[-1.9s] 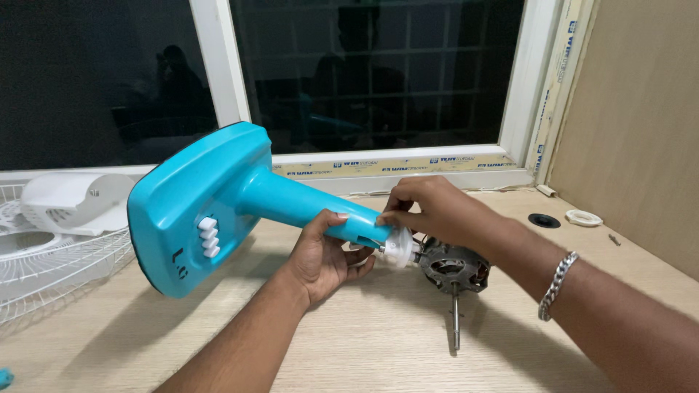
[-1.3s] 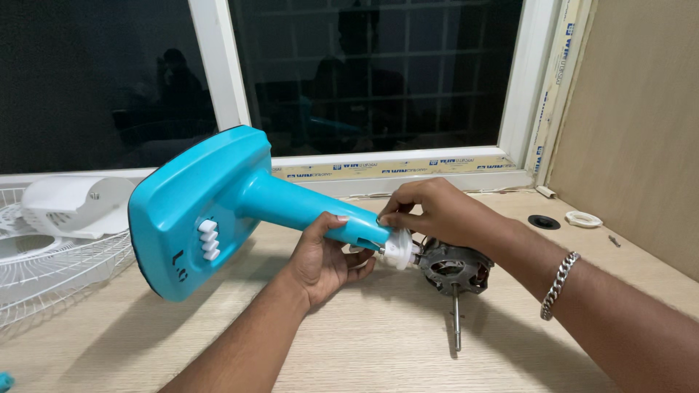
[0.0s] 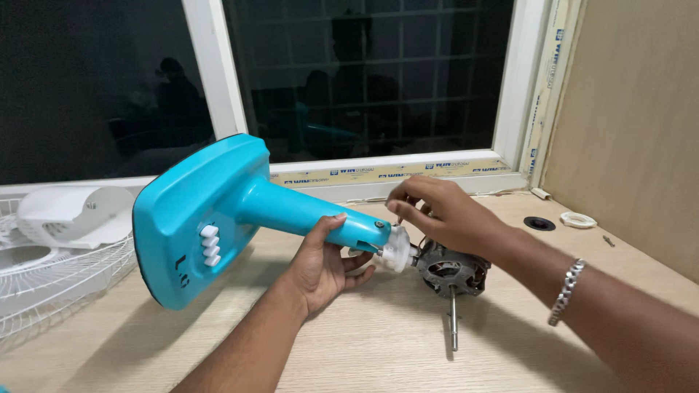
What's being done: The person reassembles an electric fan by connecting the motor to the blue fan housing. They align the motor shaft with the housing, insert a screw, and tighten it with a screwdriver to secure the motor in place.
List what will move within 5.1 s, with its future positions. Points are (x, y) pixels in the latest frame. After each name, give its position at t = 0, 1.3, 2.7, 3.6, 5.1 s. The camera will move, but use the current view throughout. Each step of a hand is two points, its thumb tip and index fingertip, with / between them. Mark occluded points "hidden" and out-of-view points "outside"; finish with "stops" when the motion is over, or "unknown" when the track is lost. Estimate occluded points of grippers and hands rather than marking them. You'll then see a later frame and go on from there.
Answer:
blue fan base housing: (247, 212) (253, 197) (262, 223) (262, 218) (254, 197)
metal fan motor: (452, 269) (465, 230) (450, 272) stops
left hand: (341, 218)/(357, 224) (344, 216)/(348, 213) (342, 227)/(351, 236) (342, 225)/(352, 230) (345, 225)/(353, 209)
right hand: (388, 212)/(386, 208) (485, 185)/(468, 196) (398, 215)/(378, 203) (358, 217)/(365, 206) (353, 239)/(355, 209)

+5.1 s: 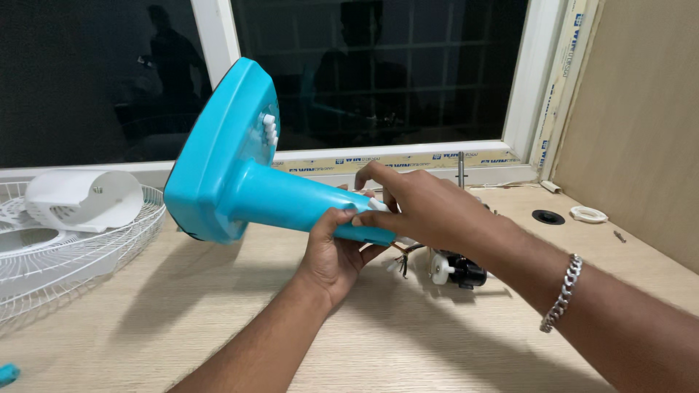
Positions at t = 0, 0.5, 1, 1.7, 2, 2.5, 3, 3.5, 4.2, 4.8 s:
green screwdriver: (532, 245) (532, 245) (532, 245) (532, 245) (532, 245) (532, 245) (532, 245) (532, 245) (524, 239) (452, 145)
left hand: (349, 210)/(358, 195) (350, 209)/(352, 190) (344, 199)/(356, 192) (346, 200)/(344, 187) stops
right hand: (358, 223)/(360, 194) (368, 220)/(388, 209) (369, 235)/(370, 198) (368, 224)/(394, 210) (373, 233)/(386, 199) (364, 226)/(398, 226) (391, 229)/(371, 198) (401, 192)/(399, 172) (516, 241)/(526, 235) (442, 149)/(439, 139)

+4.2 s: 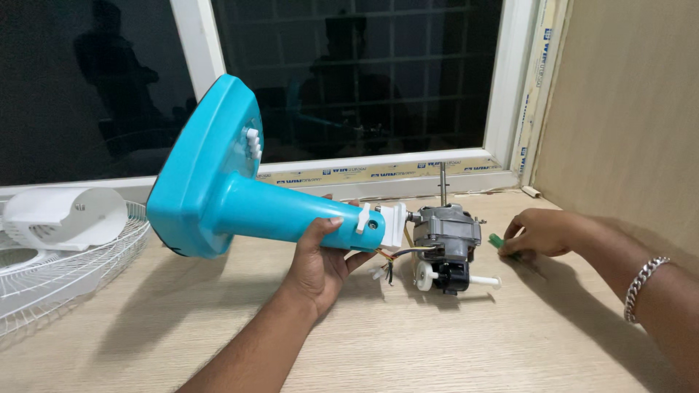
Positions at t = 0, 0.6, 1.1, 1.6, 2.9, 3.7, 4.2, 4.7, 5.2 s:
green screwdriver: (507, 247) (424, 161) (396, 189) (388, 190) (377, 206) stops
right hand: (502, 249)/(511, 242) (423, 163)/(420, 154) (393, 202)/(390, 184) (387, 205)/(370, 158) (377, 211)/(357, 180) (376, 213)/(359, 183) (374, 216)/(354, 186) (375, 212)/(357, 181) (381, 212)/(363, 178)

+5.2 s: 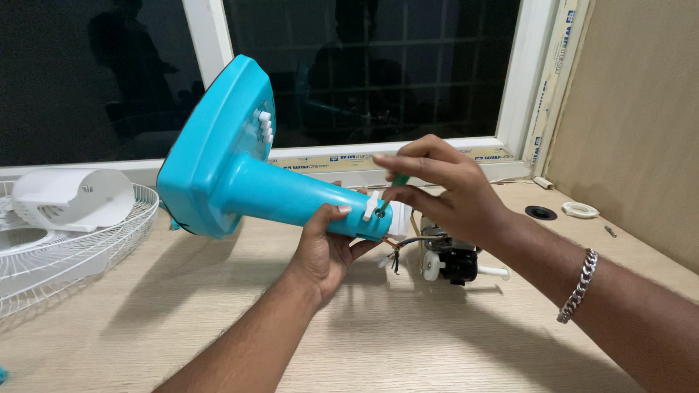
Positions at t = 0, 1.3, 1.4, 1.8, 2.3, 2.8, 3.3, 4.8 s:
right hand: (392, 195)/(375, 159) (394, 186)/(378, 166) (394, 189)/(386, 174) (392, 193)/(390, 160) (397, 183)/(380, 170) (395, 185)/(408, 162) (406, 186)/(380, 149) (400, 185)/(382, 161)

